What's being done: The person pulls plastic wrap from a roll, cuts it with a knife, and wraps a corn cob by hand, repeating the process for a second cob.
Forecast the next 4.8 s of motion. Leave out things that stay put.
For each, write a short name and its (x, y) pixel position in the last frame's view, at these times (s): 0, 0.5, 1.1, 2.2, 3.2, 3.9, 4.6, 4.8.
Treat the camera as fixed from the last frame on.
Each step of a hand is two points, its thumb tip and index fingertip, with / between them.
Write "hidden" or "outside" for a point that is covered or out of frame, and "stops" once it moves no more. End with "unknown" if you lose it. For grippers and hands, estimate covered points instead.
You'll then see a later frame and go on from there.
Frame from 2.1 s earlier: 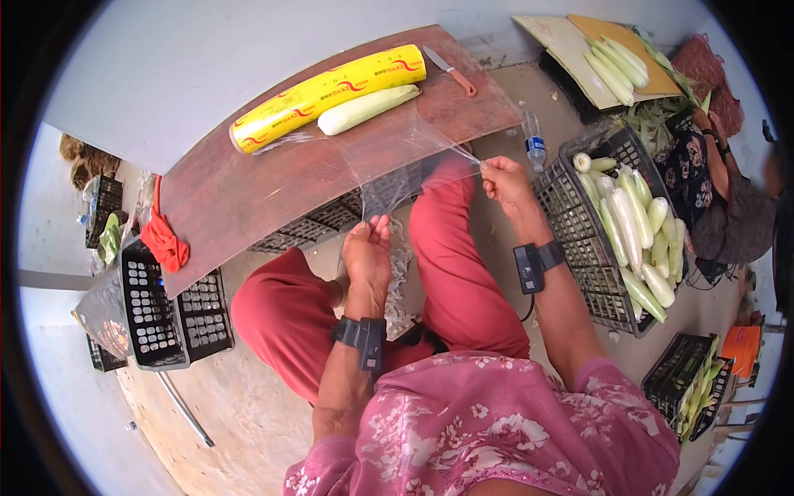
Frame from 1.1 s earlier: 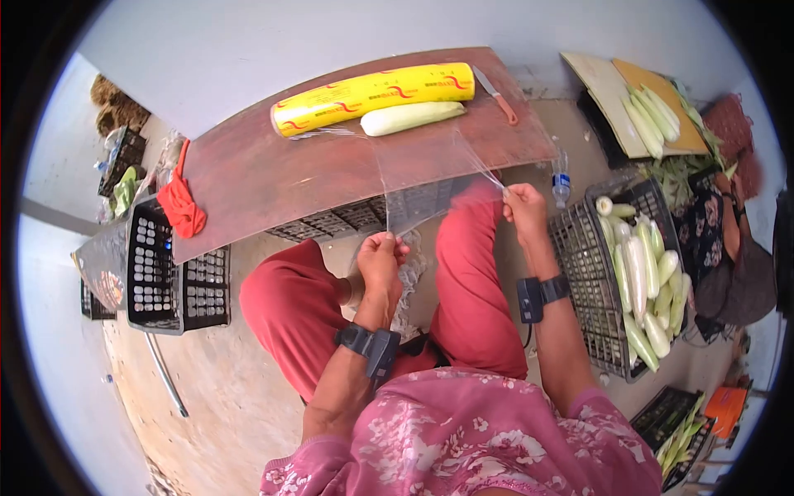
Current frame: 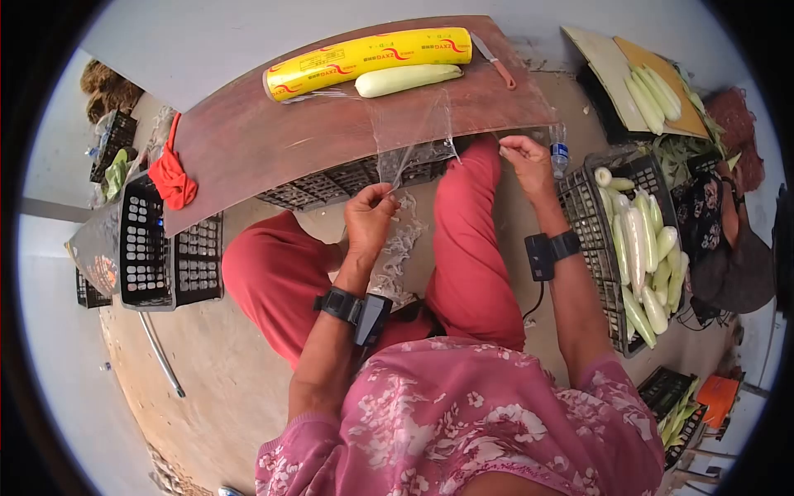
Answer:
clear plastic wrap sheet: (413, 136) (415, 129) (420, 136) (427, 137) (430, 131) stops
right hand: (502, 150)/(501, 141) (454, 147)/(456, 151) (471, 163)/(476, 162) (504, 172)/(498, 166) (502, 158)/(499, 151) (502, 121)/(498, 121) (479, 135)/(481, 138) (490, 147)/(489, 149)

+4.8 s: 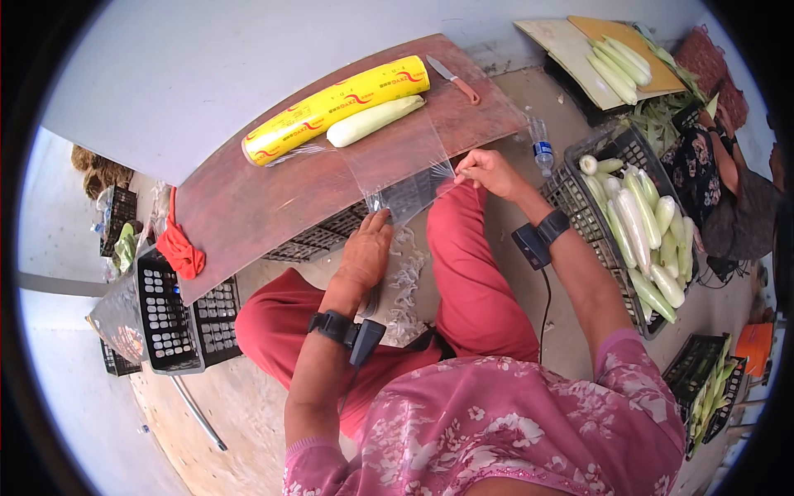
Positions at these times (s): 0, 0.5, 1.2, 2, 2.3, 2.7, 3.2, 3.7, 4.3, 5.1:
right hand: (464, 169)/(463, 172) (489, 147)/(486, 147) (481, 172)/(480, 175) (483, 181)/(483, 182) (485, 181)/(485, 177) (482, 173)/(481, 172) (478, 178)/(478, 179) (477, 189)/(477, 189) (473, 191)/(474, 191) (477, 181)/(476, 181)

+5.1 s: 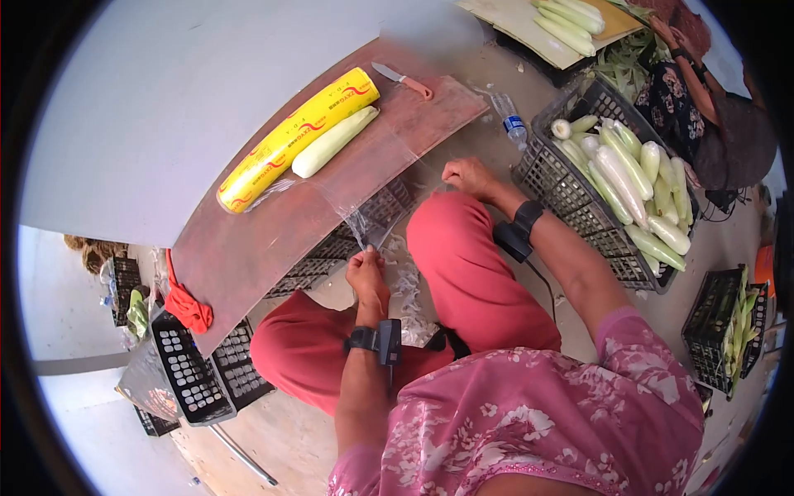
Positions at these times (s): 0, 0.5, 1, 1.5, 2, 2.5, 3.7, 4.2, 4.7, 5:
left hand: (369, 245)/(368, 253) (366, 242)/(366, 249) (359, 231)/(357, 239) (355, 229)/(354, 237) (359, 243)/(359, 251) (363, 252)/(365, 254) (358, 258)/(363, 255) (360, 259)/(362, 258) (362, 267)/(366, 267) (363, 266)/(367, 265)
right hand: (448, 177)/(447, 177) (432, 173)/(429, 173) (408, 144)/(411, 134) (400, 156)/(400, 157) (431, 171)/(431, 174) (452, 184)/(451, 184) (443, 169)/(442, 175) (440, 181)/(441, 185) (446, 185)/(448, 188) (442, 190)/(442, 192)

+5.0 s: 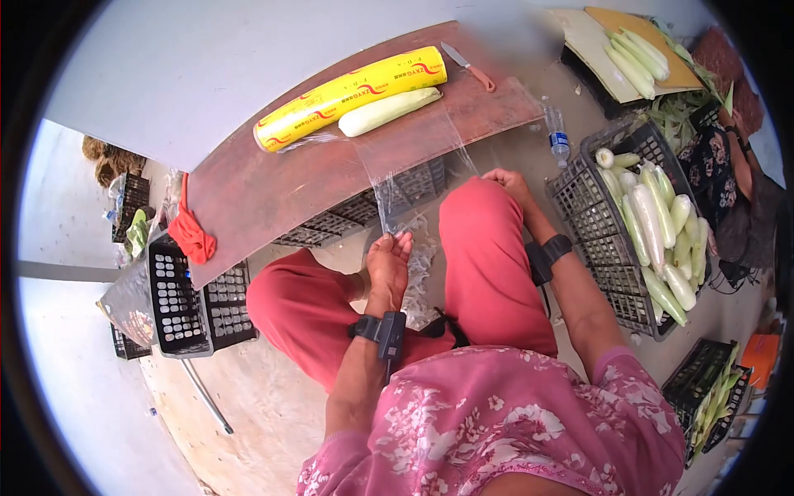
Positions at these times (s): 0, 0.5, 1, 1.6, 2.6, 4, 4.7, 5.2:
left hand: (385, 234)/(389, 235) (382, 233)/(387, 231) (368, 222)/(373, 218) (369, 230)/(374, 228) (383, 225)/(388, 224) (377, 231)/(380, 230) (385, 228)/(387, 230) unknown
right hand: (483, 181)/(482, 183) (487, 182)/(487, 181) (497, 165)/(497, 156) (505, 161)/(501, 156) (505, 153)/(497, 149) (502, 160)/(499, 155) (496, 171)/(489, 158) (497, 186)/(491, 166)

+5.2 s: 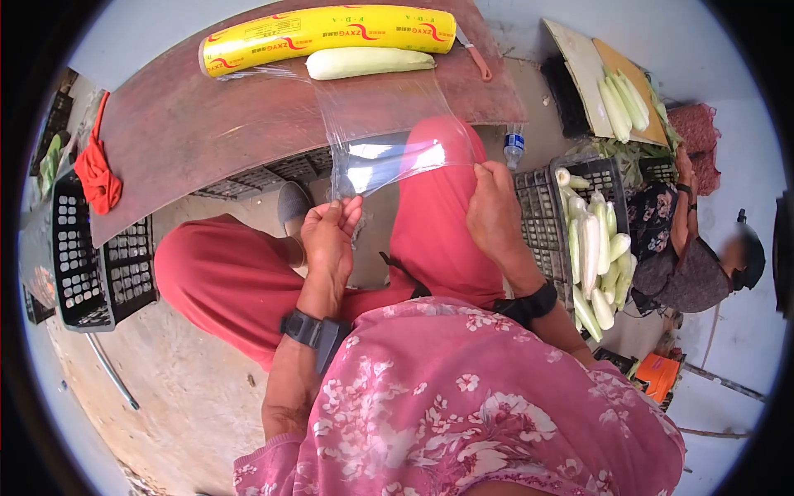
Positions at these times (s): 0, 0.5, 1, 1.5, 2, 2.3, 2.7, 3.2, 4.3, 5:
clear plastic wrap sheet: (388, 130) (391, 129) (391, 129) (392, 130) (391, 127) (390, 128) (388, 131) (387, 132) (390, 124) (364, 115)
pale green corn cob: (613, 110) (613, 110) (613, 110) (613, 110) (613, 110) (613, 110) (613, 110) (614, 109) (528, 43) (373, 143)
right hand: (479, 188)/(480, 166) (448, 183)/(480, 157) (451, 191)/(482, 162) (477, 163)/(484, 158) (480, 153)/(485, 148) (484, 157)/(477, 152) (506, 151)/(504, 141) (603, 127)/(617, 120) (544, 73)/(548, 52) (428, 142)/(408, 113)

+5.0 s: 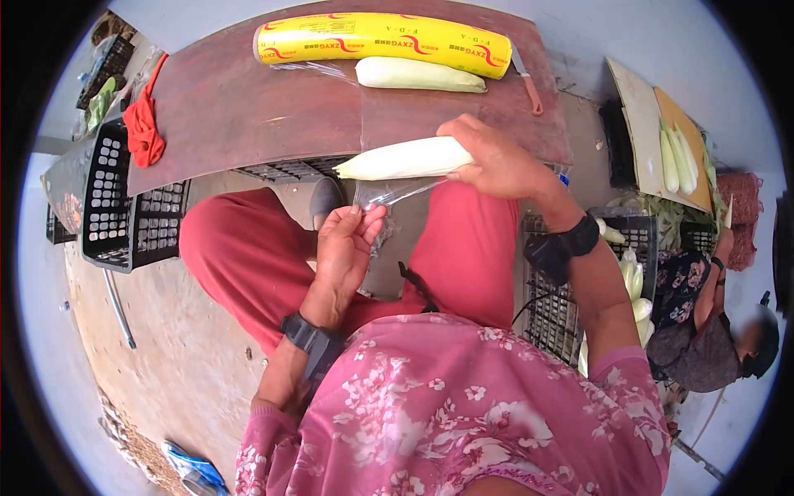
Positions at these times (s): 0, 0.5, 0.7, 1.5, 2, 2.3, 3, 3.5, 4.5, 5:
clear plastic wrap sheet: (403, 130) (405, 134) (403, 130) (408, 133) (411, 131) (411, 129) (414, 125) (420, 123) stops
pale green corn cob: (409, 159) (408, 171) (405, 168) (413, 170) (417, 173) (418, 177) (426, 171) (434, 165) (428, 166) (435, 160)
left hand: (353, 205)/(357, 209) (346, 205)/(350, 206) (343, 207)/(347, 207) (344, 173)/(344, 179) (365, 167)/(361, 172) (361, 168)/(353, 169) (407, 199)/(386, 176) (396, 198)/(376, 180) (395, 197)/(377, 179) (402, 196)/(390, 168)
right hand: (459, 170)/(443, 137) (468, 180)/(452, 147) (470, 179)/(455, 146) (465, 178)/(451, 150) (459, 175)/(437, 149) (458, 173)/(434, 149) (456, 170)/(435, 148) (512, 179)/(492, 162) (477, 149)/(480, 144) (488, 122)/(497, 120)

